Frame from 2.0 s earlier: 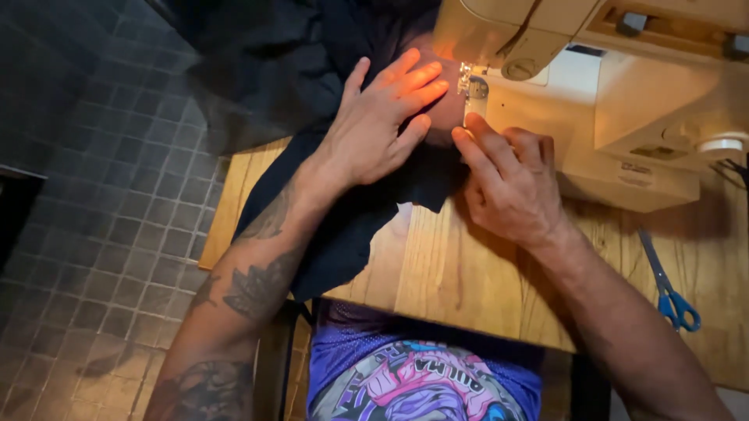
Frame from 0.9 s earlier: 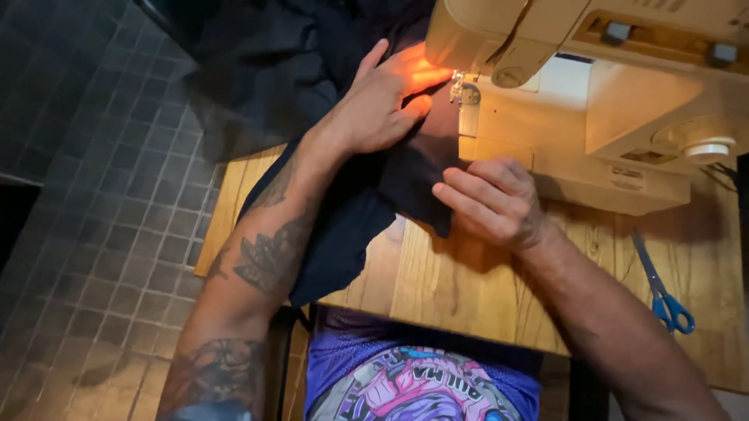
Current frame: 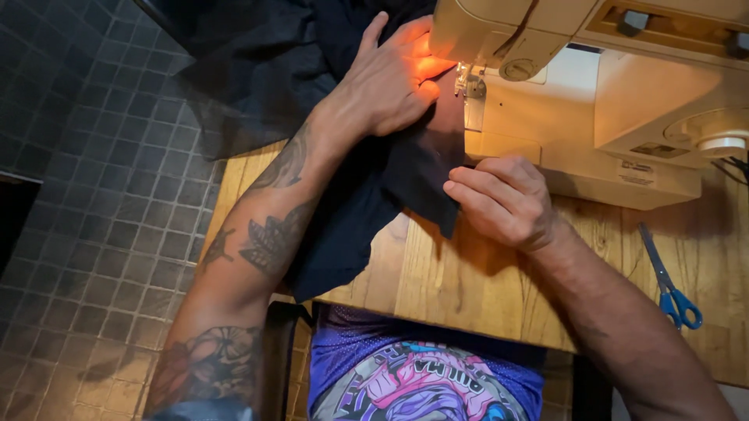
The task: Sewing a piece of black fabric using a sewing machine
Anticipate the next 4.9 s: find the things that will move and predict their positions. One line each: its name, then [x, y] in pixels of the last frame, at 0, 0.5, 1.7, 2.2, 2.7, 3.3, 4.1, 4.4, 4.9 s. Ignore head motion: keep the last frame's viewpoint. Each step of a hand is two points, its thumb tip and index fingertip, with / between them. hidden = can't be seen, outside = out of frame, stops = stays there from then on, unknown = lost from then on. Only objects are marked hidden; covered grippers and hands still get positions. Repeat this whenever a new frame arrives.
black fabric: [325, 88] [324, 82] [379, 90] stops
left hand: [424, 88]/[465, 58] [430, 78]/[463, 52] [416, 132]/[436, 118] [433, 254]/[457, 239] outside outside outside outside outside

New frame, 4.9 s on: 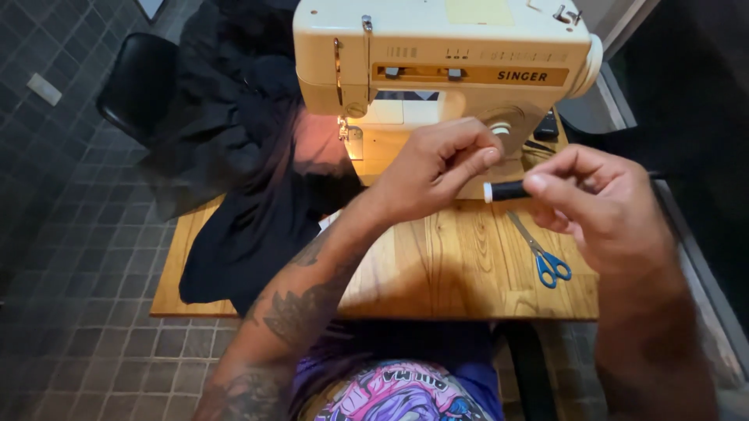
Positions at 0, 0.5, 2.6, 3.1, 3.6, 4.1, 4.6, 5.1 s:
spool of black thread: [513, 191] [527, 144] hidden hidden hidden hidden hidden hidden
left hand: [496, 157]/[495, 162] [486, 160]/[478, 168] unknown
right hand: [533, 177]/[540, 179] [530, 142]/[537, 139] outside unknown

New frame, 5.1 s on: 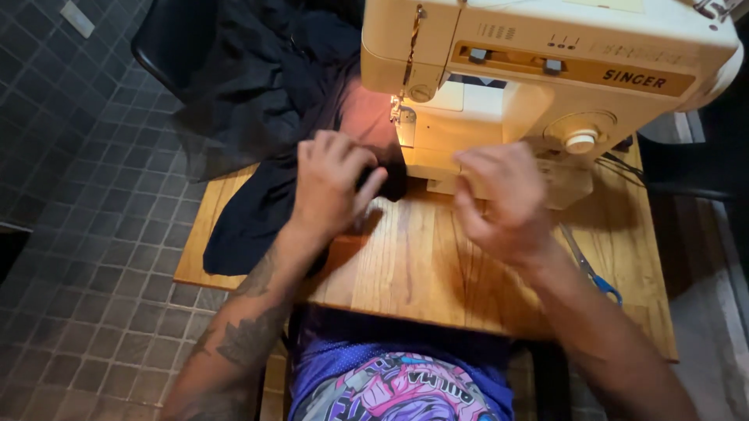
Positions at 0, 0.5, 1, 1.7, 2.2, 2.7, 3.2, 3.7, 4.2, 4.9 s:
black fabric: [304, 117] [296, 116] [288, 107] [276, 76] [282, 60] [282, 84] [278, 82] [281, 80] stops
left hand: [386, 171]/[372, 167] [389, 194]/[380, 196] [400, 209]/[369, 197] [363, 214]/[353, 217] [349, 214]/[343, 213] [394, 118]/[396, 79] [393, 120]/[398, 95] [400, 123]/[401, 91] [393, 121]/[399, 94] [378, 120]/[394, 79]
right hand: [463, 181]/[456, 161] [420, 164]/[408, 154] [409, 165]/[397, 152] [386, 159]/[381, 146] [396, 154]/[395, 153] [432, 93]/[434, 93] [433, 89]/[432, 85] [444, 96]/[439, 88] [426, 125]/[397, 119] [434, 138]/[397, 123]

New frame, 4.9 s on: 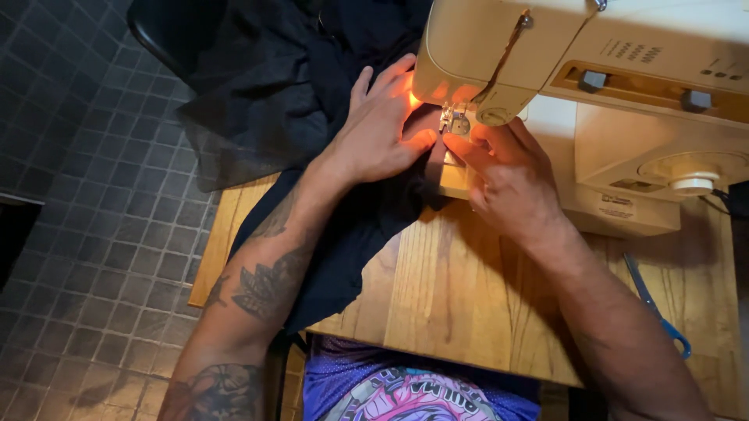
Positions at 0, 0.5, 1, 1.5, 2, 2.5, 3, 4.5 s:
left hand: [425, 133]/[447, 80] [418, 147]/[441, 94] [450, 139]/[444, 94] [446, 148]/[435, 87] [446, 144]/[443, 92] [446, 143]/[445, 88] [442, 146]/[451, 94] [395, 177]/[366, 163]
right hand: [495, 161]/[450, 142] [491, 152]/[453, 141] [472, 157]/[446, 138] [475, 157]/[442, 146] [477, 153]/[440, 142] [484, 152]/[450, 141] [486, 78]/[491, 36] [450, 216]/[456, 214]

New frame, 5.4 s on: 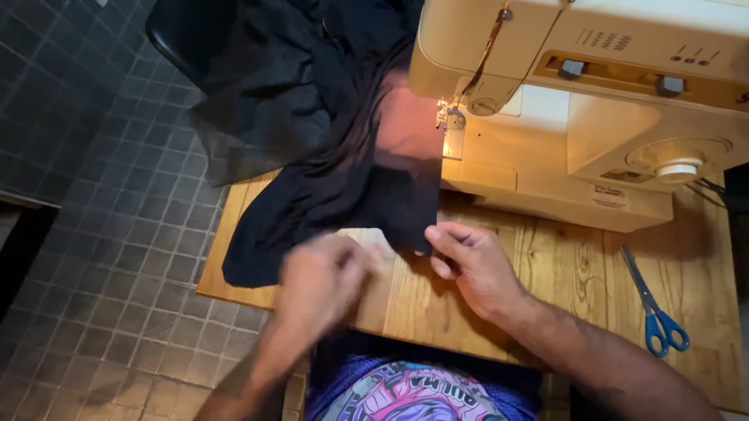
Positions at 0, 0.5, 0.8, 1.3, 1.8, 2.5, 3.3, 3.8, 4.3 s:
left hand: [360, 247]/[362, 251] [422, 231]/[430, 195] [422, 217]/[426, 186] [425, 208]/[422, 183] [425, 203]/[410, 184] [415, 230]/[399, 218] [404, 249]/[400, 238] [411, 240]/[406, 242] [408, 246]/[400, 243]
right hand: [429, 233]/[425, 236] [442, 231]/[432, 236] [437, 231]/[429, 245] [435, 233]/[428, 248] [427, 238]/[426, 257] [427, 242]/[426, 249] [423, 252]/[427, 257] [418, 259]/[423, 260] [438, 208]/[433, 162]

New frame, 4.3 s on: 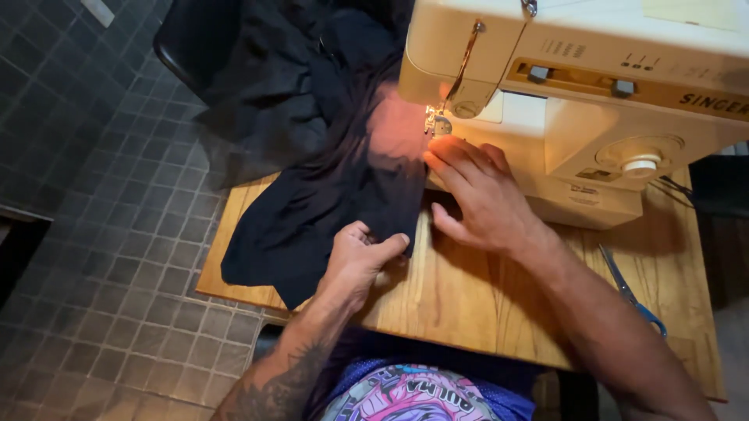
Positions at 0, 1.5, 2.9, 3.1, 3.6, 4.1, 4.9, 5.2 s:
black fabric: [328, 134] [334, 108] [316, 108] [311, 114] [309, 116] [307, 116] [319, 115] [318, 116]
left hand: [404, 241]/[396, 239] [386, 174]/[379, 174] [407, 130]/[424, 110] [400, 134]/[425, 108] [401, 125]/[437, 92] [398, 122]/[431, 96] [394, 126]/[426, 101] [397, 125]/[423, 107]
right hand: [431, 203]/[426, 158] [425, 184]/[418, 175] [424, 184]/[417, 176] [423, 191]/[418, 180] [418, 176]/[416, 172] [423, 182]/[411, 171] [430, 194]/[416, 181] [505, 156]/[543, 166]

